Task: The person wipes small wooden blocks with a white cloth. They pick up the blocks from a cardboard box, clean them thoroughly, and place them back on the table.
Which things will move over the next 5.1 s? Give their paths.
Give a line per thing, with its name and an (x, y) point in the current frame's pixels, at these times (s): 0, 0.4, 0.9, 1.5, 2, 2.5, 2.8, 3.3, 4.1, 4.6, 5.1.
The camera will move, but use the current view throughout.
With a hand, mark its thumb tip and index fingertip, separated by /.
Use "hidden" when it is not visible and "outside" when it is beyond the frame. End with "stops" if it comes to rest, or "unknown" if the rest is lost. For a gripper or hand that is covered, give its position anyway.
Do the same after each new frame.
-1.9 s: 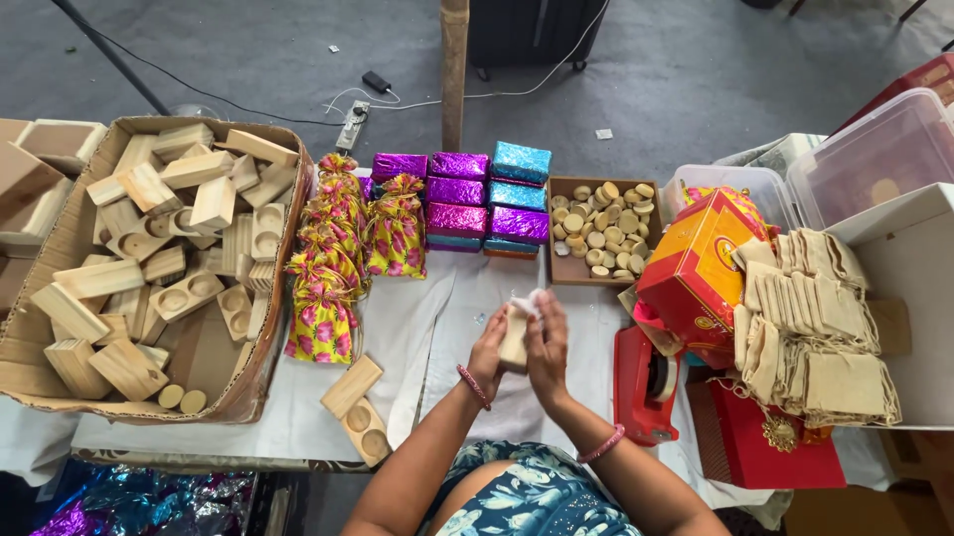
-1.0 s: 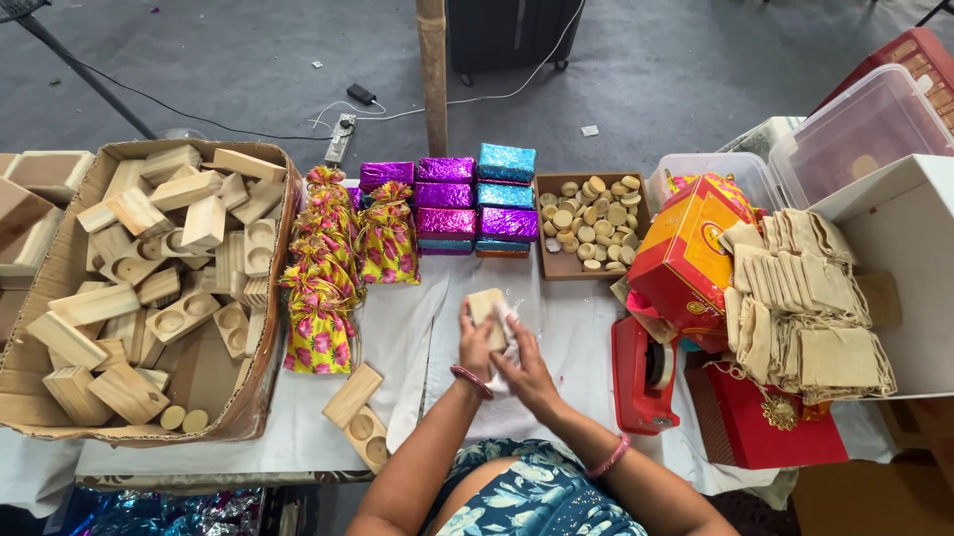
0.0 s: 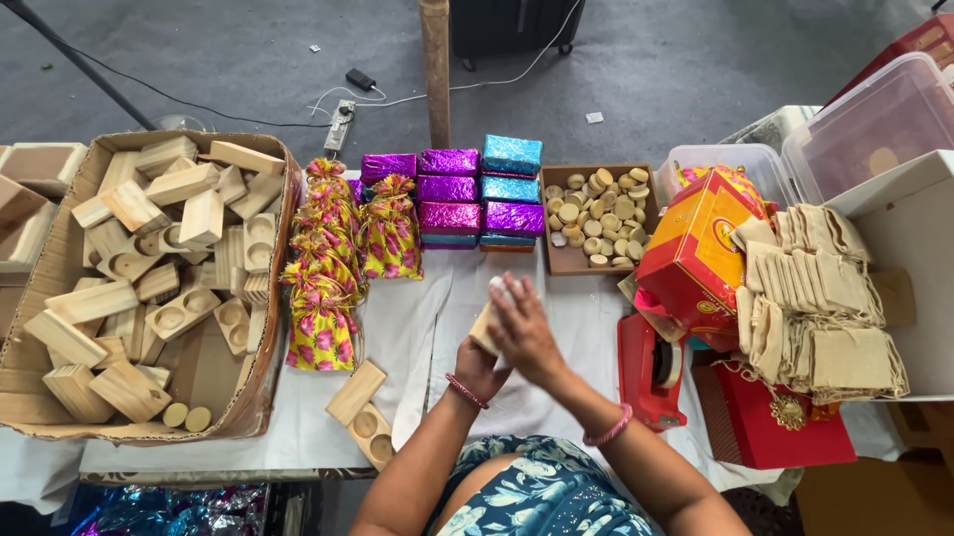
small wooden block: (490, 328) (506, 330) (511, 340) (487, 319) (514, 343) (500, 315) (511, 341) (481, 318) (483, 329) (485, 327) (516, 341)
white wiping cloth: (504, 295) (521, 306) (518, 297) (536, 335) (541, 331) (494, 350) (519, 296) (494, 330) (488, 301) (481, 293) (510, 357)
left hand: (484, 322)/(504, 303) (484, 325)/(500, 303) (506, 321)/(514, 309) (478, 316)/(474, 294) (507, 324)/(517, 310) (483, 309)/(512, 314) (501, 319)/(514, 307) (471, 309)/(467, 296) (446, 305)/(495, 292) (452, 307)/(491, 295) (464, 316)/(527, 317)
right hand: (490, 324)/(493, 291) (517, 310)/(512, 293) (505, 312)/(509, 286) (543, 334)/(534, 308) (528, 295)/(507, 298) (473, 400)/(464, 377) (522, 289)/(518, 271) (504, 351)/(486, 340) (476, 324)/(481, 304) (468, 331)/(476, 300) (478, 414)/(485, 401)

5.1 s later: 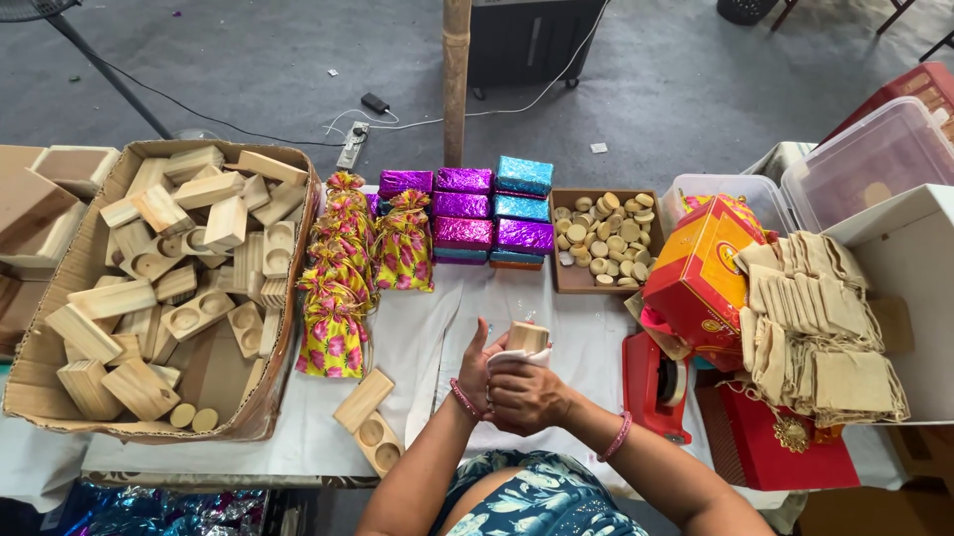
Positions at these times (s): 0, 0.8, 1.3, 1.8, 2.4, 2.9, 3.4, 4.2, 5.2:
small wooden block: (525, 344) (518, 373) (487, 332) (495, 344) (504, 342) (506, 341) (492, 346) stops
white wiping cloth: (519, 359) (551, 383) (506, 377) (509, 343) (530, 376) (505, 360) (501, 343) (497, 342) (515, 345)
left hand: (475, 317)/(535, 322) (524, 358)/(534, 342) (480, 317)/(485, 314) (463, 311)/(508, 309) (505, 340)/(477, 316) (492, 366)/(467, 327) (484, 361)/(470, 322) stops
right hand: (486, 414)/(494, 401) (512, 326)/(511, 319) (507, 348)/(510, 328) (492, 348)/(490, 321) (528, 340)/(516, 329) (501, 391)/(493, 359) (484, 348)/(492, 309) (496, 309)/(500, 299) (484, 359)/(487, 351)

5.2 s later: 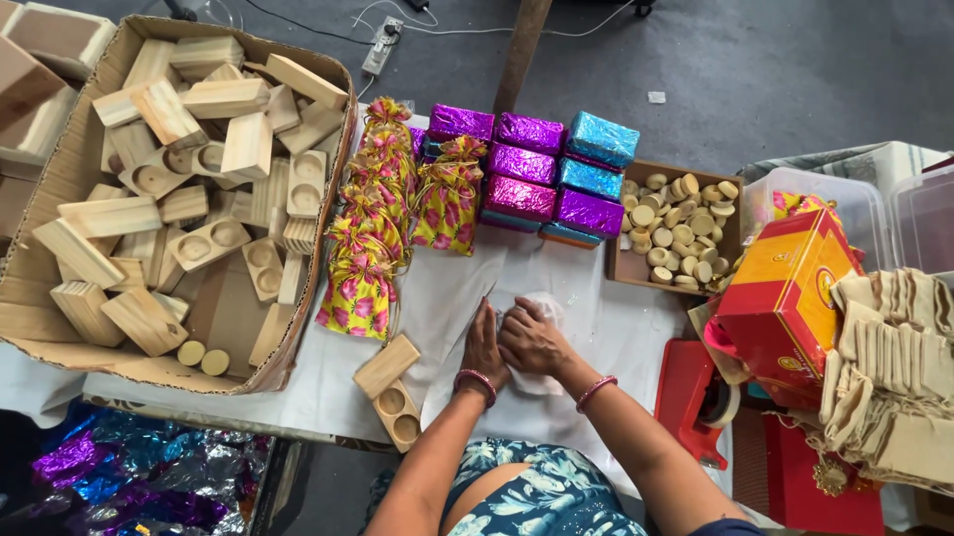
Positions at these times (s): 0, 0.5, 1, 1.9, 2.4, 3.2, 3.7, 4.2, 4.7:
small wooden block: (508, 335) (529, 317) (528, 320) (519, 334) (524, 321) (525, 318) (525, 317) (514, 316) (509, 324)
white wiping cloth: (537, 339) (546, 324) (550, 341) (529, 313) (521, 357) (534, 334) (546, 328) (518, 304) (522, 321)
left hand: (499, 344)/(487, 305) (507, 361)/(503, 305) (521, 349)/(520, 310) (514, 360)/(507, 307) (513, 360)/(502, 307) (499, 341)/(492, 303) (502, 351)/(500, 305) (490, 352)/(502, 307) (490, 354)/(490, 298)
right hand: (500, 349)/(504, 340) (507, 358)/(511, 325) (531, 388)/(512, 364) (532, 318)/(546, 291) (546, 361)/(540, 339) (506, 363)/(498, 336) (509, 346)/(504, 322) (511, 298)/(530, 278) (501, 345)/(538, 304)

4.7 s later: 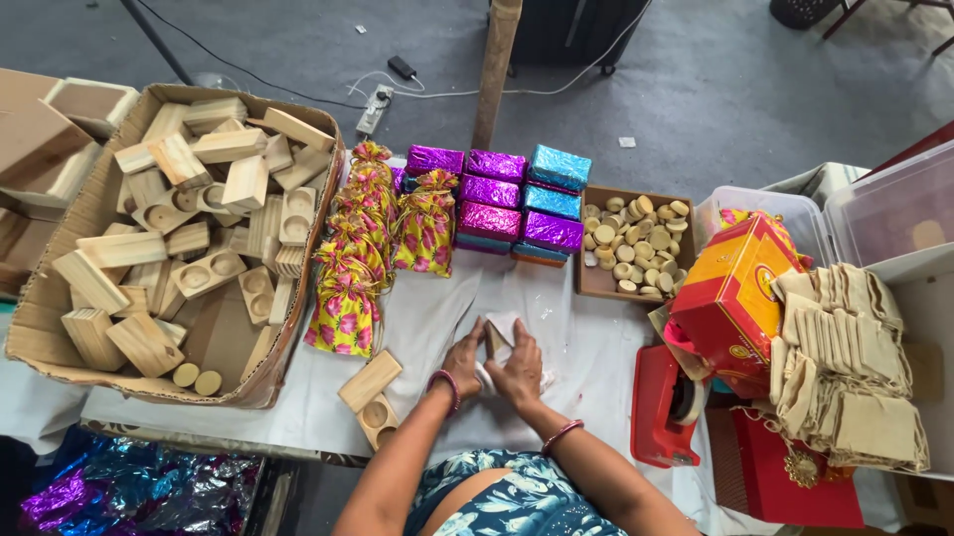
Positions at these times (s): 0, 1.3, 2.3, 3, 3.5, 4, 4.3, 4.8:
small wooden block: (496, 341) (476, 332) (518, 358) (509, 331) (505, 332) (498, 349) (502, 341) (531, 366)
white wiping cloth: (508, 337) (507, 402) (532, 370) (530, 334) (536, 341) (531, 340) (505, 301) (536, 329)
left hand: (481, 372)/(477, 317) (469, 317)/(477, 312) (532, 348)/(531, 320) (516, 322)/(493, 307) (509, 325)/(523, 313) (479, 315)/(521, 309) (493, 310)/(518, 296) (536, 330)/(557, 332)
right hand: (489, 360)/(522, 320) (525, 362)/(514, 362) (533, 300)/(537, 311) (532, 317)/(518, 311) (522, 331)/(539, 340) (472, 366)/(482, 322) (493, 339)/(510, 303) (541, 295)/(543, 294)

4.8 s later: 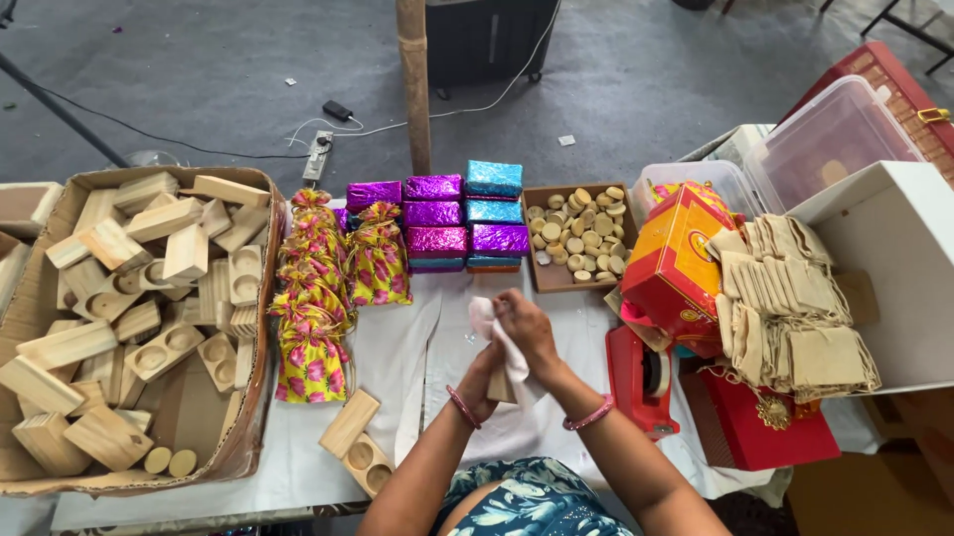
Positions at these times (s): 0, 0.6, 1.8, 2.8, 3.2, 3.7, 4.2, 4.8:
small wooden block: (501, 372) (461, 349) (500, 355) (479, 330) (497, 361) (489, 348) (507, 346) (490, 365)
white wiping cloth: (498, 337) (494, 365) (521, 341) (489, 340) (512, 315) (505, 360) (525, 290) (486, 320)
left hand: (498, 337)/(520, 335) (452, 330)/(450, 327) (497, 327)/(505, 326) (457, 317)/(465, 309) (497, 333)/(506, 330) (482, 335)/(462, 325) (496, 356)/(476, 332) (473, 336)/(493, 334)
right hand: (496, 303)/(498, 302) (491, 372)/(494, 357) (533, 299)/(527, 291) (477, 354)/(474, 336) (511, 319)/(510, 304) (493, 335)/(496, 320) (529, 304)/(523, 292) (489, 348)/(508, 310)

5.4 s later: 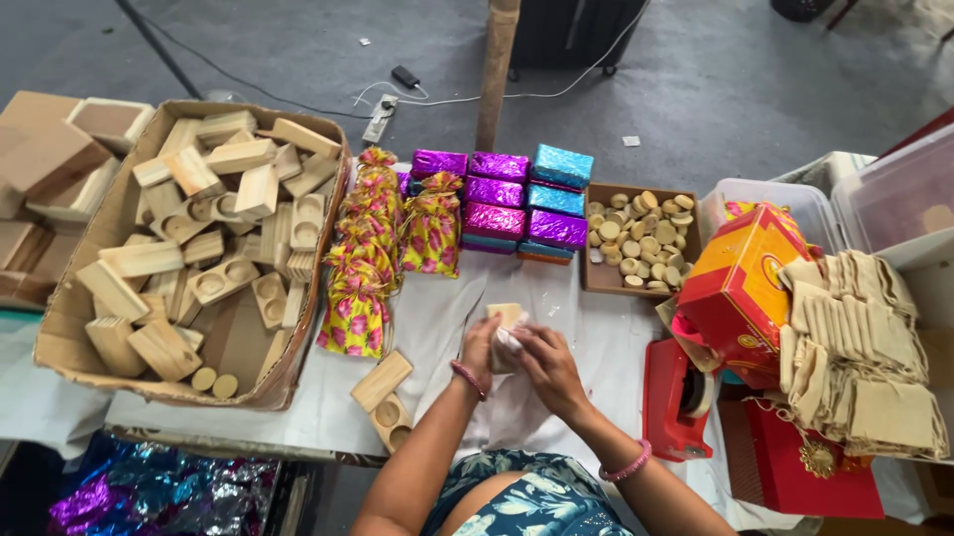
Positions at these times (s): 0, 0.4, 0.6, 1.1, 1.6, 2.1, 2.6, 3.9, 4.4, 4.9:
small wooden block: (504, 333) (507, 338) (489, 326) (500, 342) (498, 327) (510, 344) (518, 320) (510, 321) (502, 325) (508, 318)
white wiping cloth: (511, 345) (517, 347) (516, 350) (506, 307) (519, 368) (525, 307) (554, 295) (519, 328) (543, 373) (530, 344)
left hand: (492, 312)/(504, 311) (495, 307)/(513, 308) (464, 300)/(480, 304) (487, 310)/(502, 312) (471, 314)/(468, 305) (502, 314)/(512, 304) (500, 323)/(480, 317) (500, 346)/(484, 320) (502, 355)/(484, 316) (471, 389)/(471, 385)
right hand: (524, 352)/(518, 335) (516, 324)/(532, 299) (521, 364)/(515, 335) (509, 317)/(508, 293) (532, 300)/(523, 316) (529, 294)/(520, 288) (548, 303)/(547, 295) (503, 337)/(493, 322) (512, 332)/(507, 321) (504, 342)/(494, 329)

